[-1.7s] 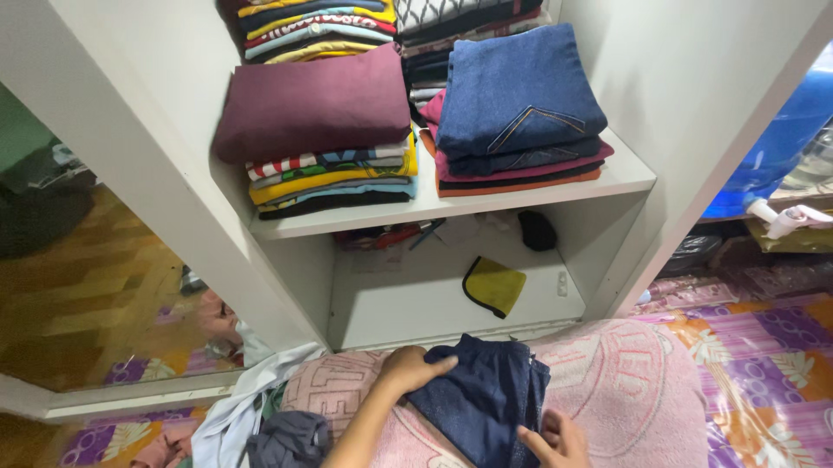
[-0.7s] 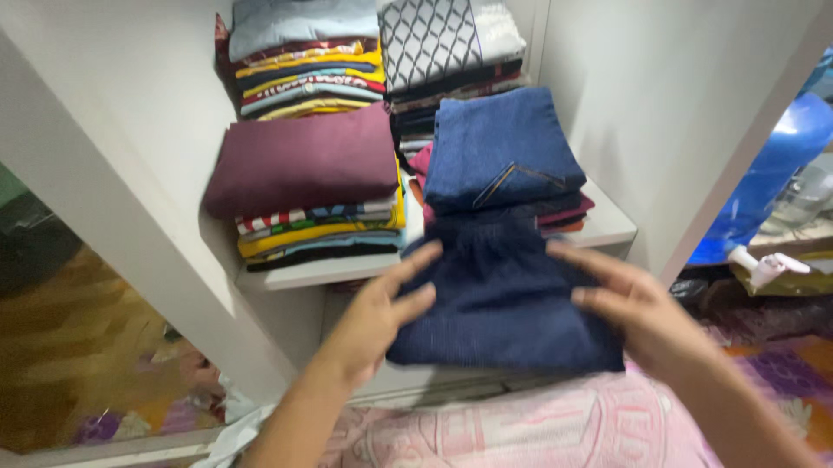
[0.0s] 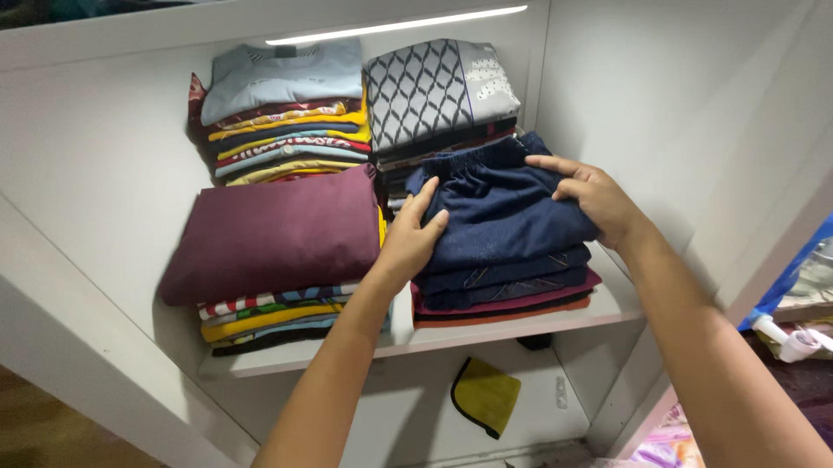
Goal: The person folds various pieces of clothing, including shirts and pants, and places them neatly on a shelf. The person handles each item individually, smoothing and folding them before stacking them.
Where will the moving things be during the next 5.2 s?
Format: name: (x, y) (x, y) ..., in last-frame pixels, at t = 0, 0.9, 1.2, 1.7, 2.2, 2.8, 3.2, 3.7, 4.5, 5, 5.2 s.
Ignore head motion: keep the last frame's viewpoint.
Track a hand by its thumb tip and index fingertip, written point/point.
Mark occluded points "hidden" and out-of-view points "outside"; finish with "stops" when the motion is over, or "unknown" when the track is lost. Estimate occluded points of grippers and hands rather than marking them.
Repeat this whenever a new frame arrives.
left hand: (447, 213)/(435, 177) (477, 199)/(464, 158) (482, 222)/(462, 174) (454, 321)/(446, 252) (454, 343)/(439, 295) outside outside outside outside outside outside
right hand: (557, 198)/(526, 165) (489, 181)/(482, 151) (500, 205)/(501, 153) (517, 311)/(535, 228) (521, 308)/(592, 249) outside outside outside outside outside outside

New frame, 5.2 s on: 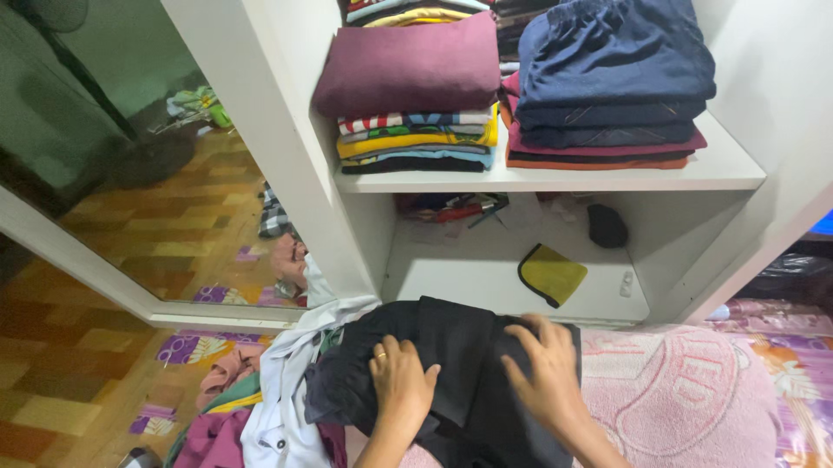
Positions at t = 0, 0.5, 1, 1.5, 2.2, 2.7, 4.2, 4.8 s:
black pants: (462, 377) (445, 377) (451, 372) (420, 360) (418, 363) (419, 372) (420, 369) (432, 364)
left hand: (436, 365)/(410, 348) (559, 414)/(544, 388) (360, 335)/(325, 320) (344, 321)/(343, 312) (360, 332)/(333, 326) (368, 335)/(353, 316) (357, 340)/(336, 303) (462, 372)/(437, 324)
right hand: (507, 360)/(513, 333) (564, 352)/(538, 359) (549, 339)/(542, 333) (499, 308)/(493, 308) (498, 309)/(490, 308) (507, 314)/(498, 312) (487, 414)/(499, 359) (482, 435)/(461, 400)

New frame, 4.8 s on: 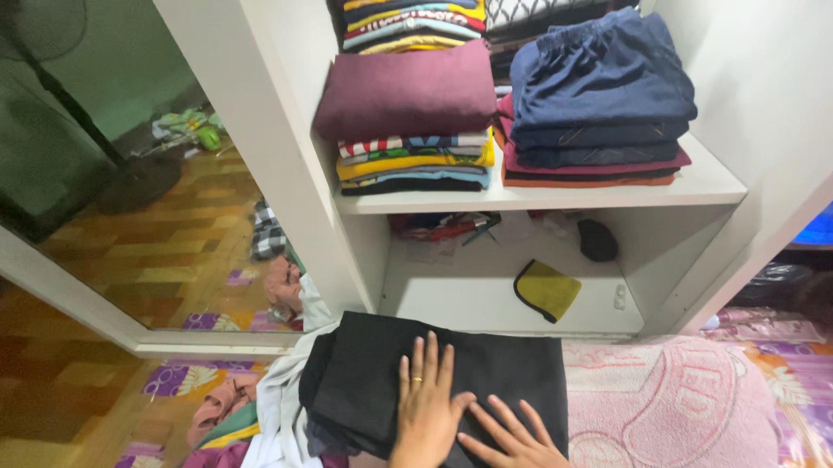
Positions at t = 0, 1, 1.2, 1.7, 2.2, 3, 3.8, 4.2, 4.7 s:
black pants: (449, 387) (474, 393) (447, 391) (415, 387) (416, 384) (417, 387) (501, 418) (493, 418) (497, 388)
left hand: (468, 394)/(441, 345) (513, 410)/(498, 365) (452, 389)/(475, 363) (373, 398)/(371, 381) (359, 407)/(361, 392) (359, 405)/(359, 383) outside/(426, 449) outside/(397, 433) (461, 403)/(457, 381)
right hand: (490, 459)/(468, 424) (559, 407)/(559, 369) (499, 385)/(501, 355) (438, 357)/(439, 324) (477, 324)/(471, 332) (460, 353)/(470, 323) (582, 440)/(585, 438) (568, 436)/(581, 417) (538, 385)/(525, 376)

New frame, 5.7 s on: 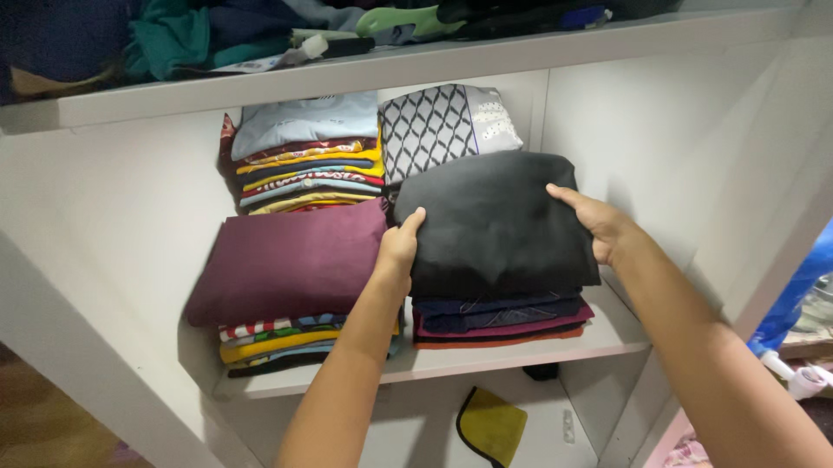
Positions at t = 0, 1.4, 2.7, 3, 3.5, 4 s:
black pants: (497, 224) (494, 237) (436, 237) stops
left hand: (424, 208)/(431, 216) (479, 209)/(460, 173) (450, 406)/(445, 355) outside outside outside
right hand: (549, 188)/(535, 205) (489, 208)/(486, 175) (472, 408)/(482, 330) outside outside outside

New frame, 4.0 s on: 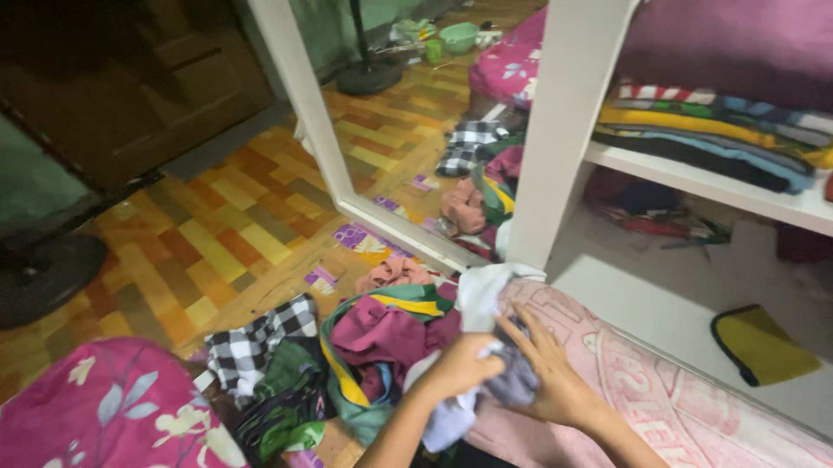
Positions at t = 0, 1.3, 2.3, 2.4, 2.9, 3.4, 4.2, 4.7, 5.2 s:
black and white checkered shirt: (258, 344) (249, 343) (581, 356) (590, 364) (656, 380) (694, 421) (609, 382) (600, 382) (610, 377)
green and navy patterned garment: (284, 400) (263, 418) (437, 325) (465, 328) (466, 330) (469, 312) stops
white button shirt: (462, 358) (386, 408) (460, 386) stops
left hand: (492, 358)/(491, 350) (317, 358)/(278, 323) (493, 368)/(553, 354) (506, 379)/(577, 372) (490, 321)/(515, 279) (627, 411)/(613, 367) (532, 315)/(526, 323) (524, 304)/(515, 307) (529, 353)/(505, 328)
right hand: (510, 396)/(506, 320) (428, 438)/(416, 419) (618, 322)/(573, 325) (627, 345)/(588, 348) (702, 394)/(663, 380) (730, 454)/(684, 424) (659, 426)/(706, 425) (667, 433)/(664, 433) (622, 383)/(630, 360)

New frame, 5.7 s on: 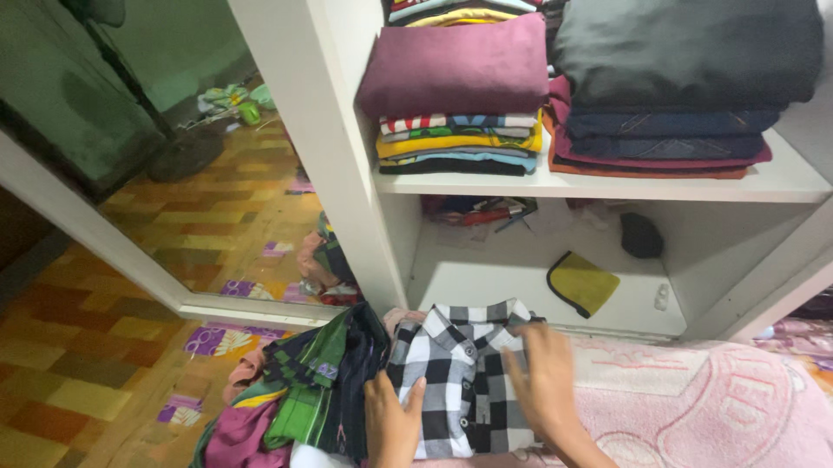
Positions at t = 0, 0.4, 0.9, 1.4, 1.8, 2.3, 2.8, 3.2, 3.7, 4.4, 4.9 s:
black and white checkered shirt: (465, 377) (474, 382) (490, 113) (484, 51) (473, 52) (466, 61) (462, 51) stops
green and navy patterned garment: (323, 380) (323, 380) (323, 380) (323, 380) (323, 380) (323, 380) (323, 380) (323, 380) (330, 370) (500, 411) (514, 400)
left hand: (422, 383)/(386, 372) (432, 372)/(413, 371) (404, 97)/(391, 96) (418, 3)/(398, 11) (417, 15)/(398, 17) (452, 51)/(431, 48) (397, 208)/(404, 190) (363, 375)/(321, 335) (378, 387)/(361, 349) (447, 390)/(419, 362) (453, 392)/(411, 353)
right hand: (504, 354)/(519, 336) (528, 375)/(539, 370) (585, 112)/(579, 94) (546, 30)/(538, 37) (514, 41)/(548, 1) (470, 80)/(488, 64) (483, 218)/(482, 186) (449, 422)/(424, 378) (470, 384)/(452, 368) (528, 403)/(545, 356) (594, 372)/(583, 354)

